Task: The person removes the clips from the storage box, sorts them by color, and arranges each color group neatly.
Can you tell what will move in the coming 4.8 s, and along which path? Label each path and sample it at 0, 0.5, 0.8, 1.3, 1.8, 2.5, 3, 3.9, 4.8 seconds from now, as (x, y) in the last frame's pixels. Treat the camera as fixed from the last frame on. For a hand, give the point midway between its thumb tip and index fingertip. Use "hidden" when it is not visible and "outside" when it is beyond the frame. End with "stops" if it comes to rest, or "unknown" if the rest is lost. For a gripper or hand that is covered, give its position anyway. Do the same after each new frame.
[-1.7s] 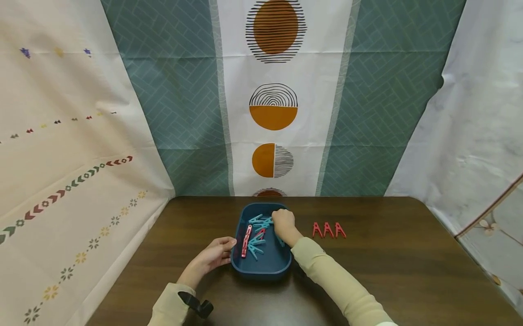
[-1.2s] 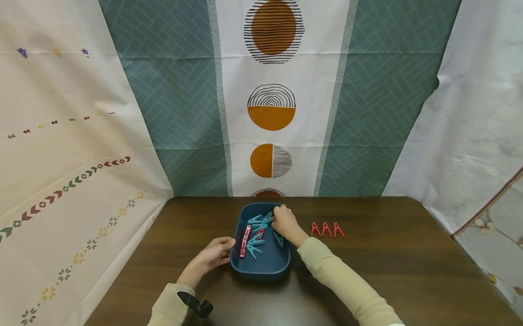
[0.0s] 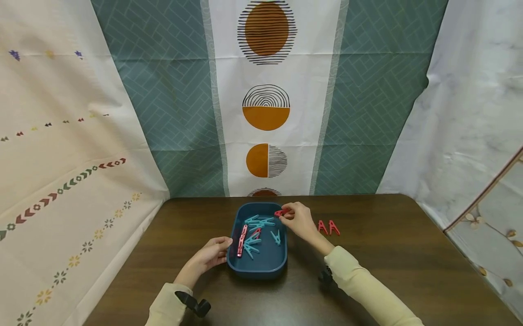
red clothespin: (280, 213) (290, 209) (304, 208) (322, 204) (339, 208) (349, 221) (346, 225) stops
right hand: (278, 214) (291, 209) (304, 209) (321, 207) (338, 209) (347, 219) (344, 228) (348, 230) (346, 224)

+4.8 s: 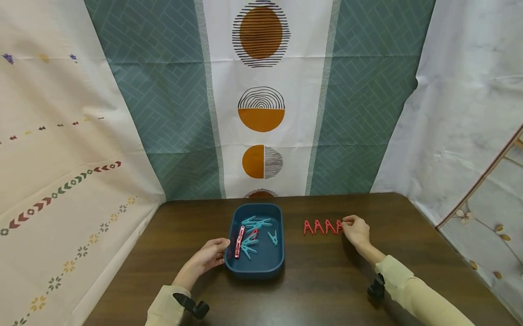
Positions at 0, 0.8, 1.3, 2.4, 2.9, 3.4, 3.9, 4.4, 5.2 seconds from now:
red clothespin: (238, 250) (238, 250) (238, 250) (238, 253) (241, 263) (243, 257) (251, 236) (262, 227) (283, 220)
right hand: (341, 223) (295, 219) (271, 223) (238, 247) (240, 259) (243, 257) (253, 236) (264, 230) (283, 226)

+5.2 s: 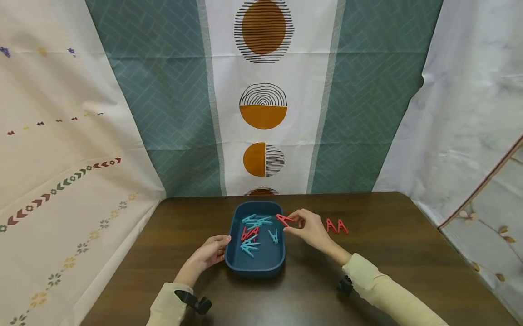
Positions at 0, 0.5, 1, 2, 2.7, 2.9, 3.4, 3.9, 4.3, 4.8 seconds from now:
red clothespin: (284, 219) (299, 219) (309, 223) (336, 222) (354, 222) (354, 226) stops
right hand: (284, 225) (299, 226) (308, 228) (338, 224) (352, 227) (353, 232) (352, 231) (358, 224) (347, 215) (320, 212)

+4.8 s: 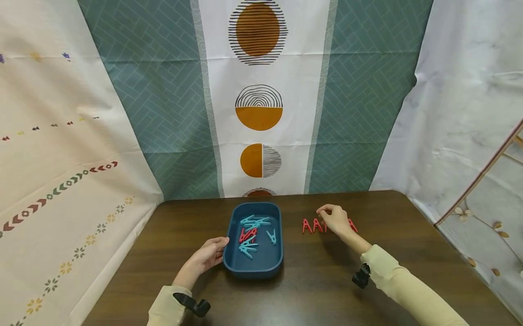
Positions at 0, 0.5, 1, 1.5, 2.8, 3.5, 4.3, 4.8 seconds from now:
red clothespin: (253, 233) (253, 233) (253, 233) (253, 233) (249, 233) (251, 232) (256, 228) (263, 222)
right hand: (317, 212) (302, 210) (283, 213) (274, 213) (248, 234) (251, 240) (254, 232) (262, 225)

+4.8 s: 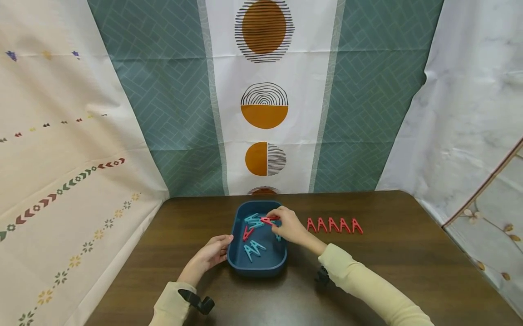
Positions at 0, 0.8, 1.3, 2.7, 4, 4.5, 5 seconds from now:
red clothespin: (267, 220) (293, 217) (314, 208) (363, 218) (367, 226) stops
right hand: (267, 224) (292, 221) (311, 213) (362, 223) (358, 211) (348, 209) (327, 205)

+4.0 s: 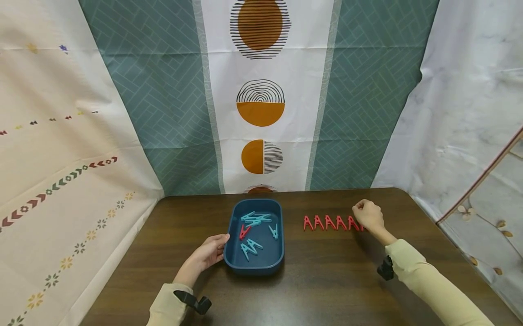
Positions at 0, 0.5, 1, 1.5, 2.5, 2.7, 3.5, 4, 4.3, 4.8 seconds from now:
red clothespin: (244, 232) (244, 232) (244, 232) (244, 232) (244, 232) (244, 232) (244, 231) (243, 233) (244, 231) (256, 217)
right hand: (355, 209) (344, 207) (324, 203) (304, 203) (270, 208) (264, 212) (244, 227) (243, 232) (244, 231) (257, 220)

